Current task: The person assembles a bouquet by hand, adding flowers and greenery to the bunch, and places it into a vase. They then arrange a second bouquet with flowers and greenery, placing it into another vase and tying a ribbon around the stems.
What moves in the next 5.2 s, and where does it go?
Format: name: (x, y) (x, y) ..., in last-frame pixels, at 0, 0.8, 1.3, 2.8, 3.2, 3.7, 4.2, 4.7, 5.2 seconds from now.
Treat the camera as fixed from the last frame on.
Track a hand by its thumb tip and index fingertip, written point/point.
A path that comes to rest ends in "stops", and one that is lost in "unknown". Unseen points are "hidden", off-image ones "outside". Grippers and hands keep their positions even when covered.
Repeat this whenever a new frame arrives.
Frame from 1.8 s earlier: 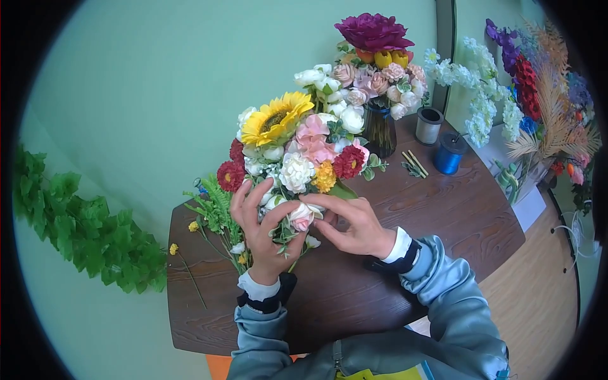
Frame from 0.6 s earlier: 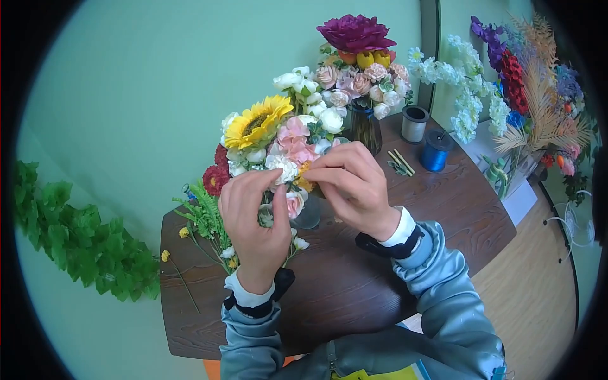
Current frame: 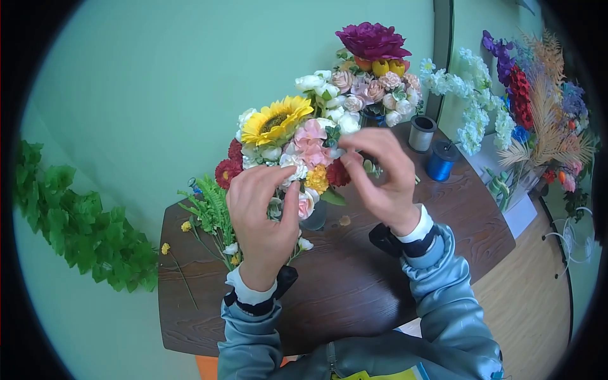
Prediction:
sunflower mixed bouquet: (290, 154) (286, 153) (295, 152) (296, 152) (308, 152) (315, 152) (304, 152) (275, 170) (275, 167)
blue glass vase with ribbon: (314, 217) (314, 217) (314, 217) (297, 221) (305, 225) (302, 228) (283, 231) (228, 246) (228, 246)
left hand: (295, 188)/(291, 173) (299, 203)/(286, 184) (301, 200)/(301, 186) (279, 200)/(278, 191) (298, 214)/(282, 198) (304, 203)/(288, 183) (285, 204)/(268, 186) (250, 208)/(231, 186) (253, 194)/(236, 173)
right hand: (345, 163)/(342, 142) (349, 139)/(346, 112) (359, 118)/(360, 91) (313, 223)/(324, 196) (315, 220)/(313, 203) (322, 213)/(316, 197) (323, 218)/(316, 201) (345, 272)/(338, 255) (288, 181)/(274, 161)

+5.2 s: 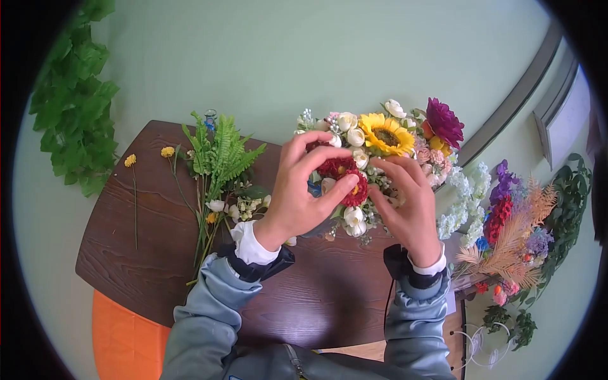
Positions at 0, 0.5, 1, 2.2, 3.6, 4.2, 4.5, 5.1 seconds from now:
sunflower mixed bouquet: (359, 166) (361, 162) (362, 158) (351, 155) (344, 154) stops
left hand: (344, 179)/(343, 150) (329, 157)/(329, 138) (328, 140)/(326, 116) (305, 133)/(313, 128) (322, 224)/(318, 192) (317, 200)/(318, 182) (312, 185)/(314, 180) (322, 225)/(316, 197)
right hand: (377, 187)/(382, 166) (378, 185)/(383, 166) (395, 193)/(394, 180) (326, 223)/(336, 201) (318, 225)/(341, 192) (352, 207)/(357, 183) (345, 203)/(352, 186) (342, 222)/(344, 197)

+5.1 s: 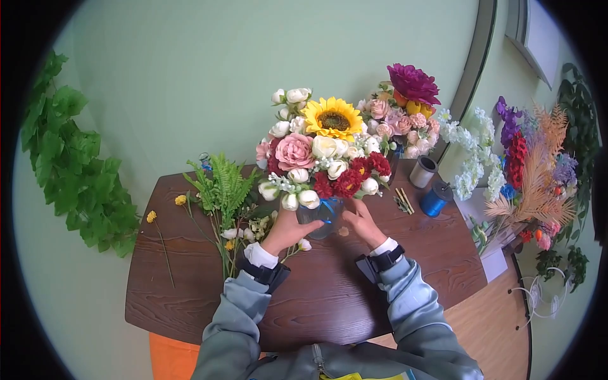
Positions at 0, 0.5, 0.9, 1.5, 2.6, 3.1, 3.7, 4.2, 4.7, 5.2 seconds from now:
sunflower mixed bouquet: (321, 152) (323, 153) (324, 154) (319, 152) (328, 152) (334, 154) stops
left hand: (322, 224)/(311, 200) (323, 225)/(311, 200) (317, 228)/(288, 187) (320, 200)/(274, 164) (325, 198)/(331, 182) (342, 196)/(348, 175) (336, 201)/(335, 166) (362, 203)/(369, 169) (373, 187)/(372, 175) (372, 186)/(391, 169)
right hand: (342, 216)/(339, 191) (325, 229)/(337, 188) (351, 221)/(358, 197) (347, 203)/(344, 183) (380, 195)/(385, 179) (389, 181)/(400, 159) (403, 181)/(418, 155) (388, 183)/(402, 155) (383, 197)/(392, 178) (380, 194)/(386, 182)

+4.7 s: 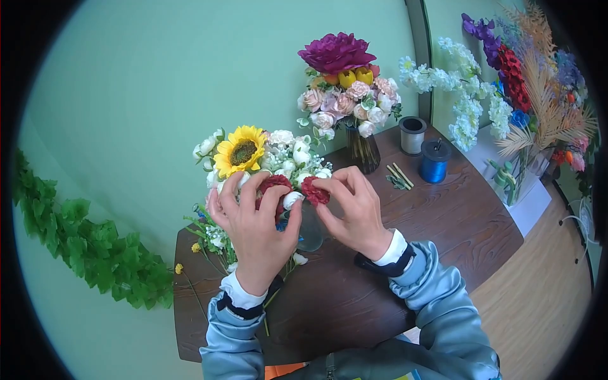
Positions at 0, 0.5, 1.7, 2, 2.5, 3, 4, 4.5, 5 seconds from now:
sunflower mixed bouquet: (261, 180) (263, 177) (261, 177) (259, 176) (244, 186) (238, 190) stops
left hand: (295, 204)/(284, 194) (291, 204)/(305, 179) (285, 188)/(288, 172) (294, 204)/(294, 173) (238, 216)/(236, 200) (253, 243)/(230, 207) (243, 234)/(229, 212) (237, 233)/(226, 213) (238, 236)/(219, 211)
right hand: (322, 205)/(319, 184) (319, 203)/(323, 186) (316, 182)/(319, 167) (314, 184)/(316, 157) (322, 193)/(321, 165) (297, 209)/(289, 189) (266, 235)/(248, 220) (279, 230)/(265, 220) (281, 227)/(256, 212)

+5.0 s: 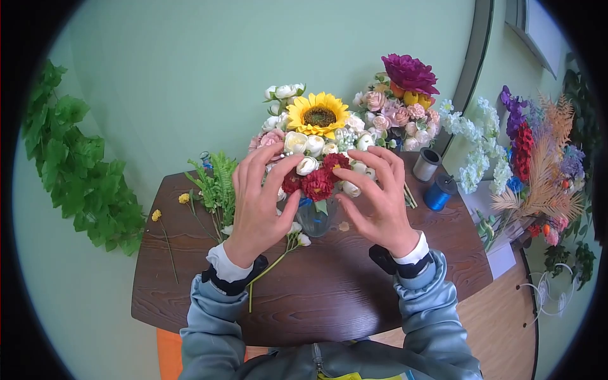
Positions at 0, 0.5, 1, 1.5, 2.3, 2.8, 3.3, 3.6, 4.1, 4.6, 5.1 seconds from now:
sunflower mixed bouquet: (316, 149) (317, 149) (314, 147) (311, 148) (319, 150) (318, 153) (319, 154) (311, 146) (297, 99) stops
blue glass vase with ribbon: (316, 218) (316, 218) (316, 218) (319, 213) (331, 221) (328, 220) (327, 214) (326, 210) (306, 164) (304, 164) (300, 162)
left hand: (293, 194)/(296, 160) (294, 196)/(290, 151) (291, 207)/(261, 151) (308, 220)/(287, 180) (327, 225)/(304, 197) (328, 224)/(311, 194) (339, 220)/(324, 200) (334, 211)/(318, 189) (312, 166)/(301, 140) (309, 164)/(297, 136) (304, 165)/(288, 131)
right hand: (346, 197)/(341, 173) (352, 196)/(348, 172) (391, 183)/(409, 160) (334, 218)/(346, 185) (332, 214)/(335, 190) (332, 215)/(333, 192) (337, 204)/(335, 190) (324, 195)/(325, 179) (302, 149)/(314, 127) (300, 148)/(315, 133) (295, 150)/(315, 129)

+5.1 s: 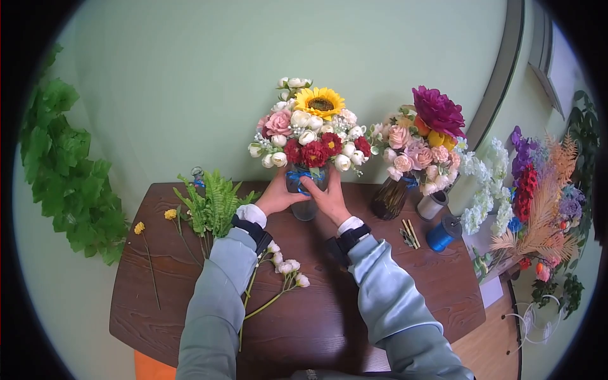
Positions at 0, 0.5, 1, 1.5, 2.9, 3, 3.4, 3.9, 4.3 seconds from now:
left hand: (310, 198)/(295, 157) (304, 209)/(281, 171) (295, 214)/(280, 178) (236, 259)/(239, 238) (200, 257)/(202, 251) (201, 257)/(201, 251) (209, 262)/(208, 257) (213, 265)/(212, 262) (208, 264)/(208, 258)
right hand: (302, 181)/(326, 158) (304, 190)/(330, 167) (306, 198)/(335, 172) (280, 266)/(275, 257) (264, 294)/(259, 287) stops

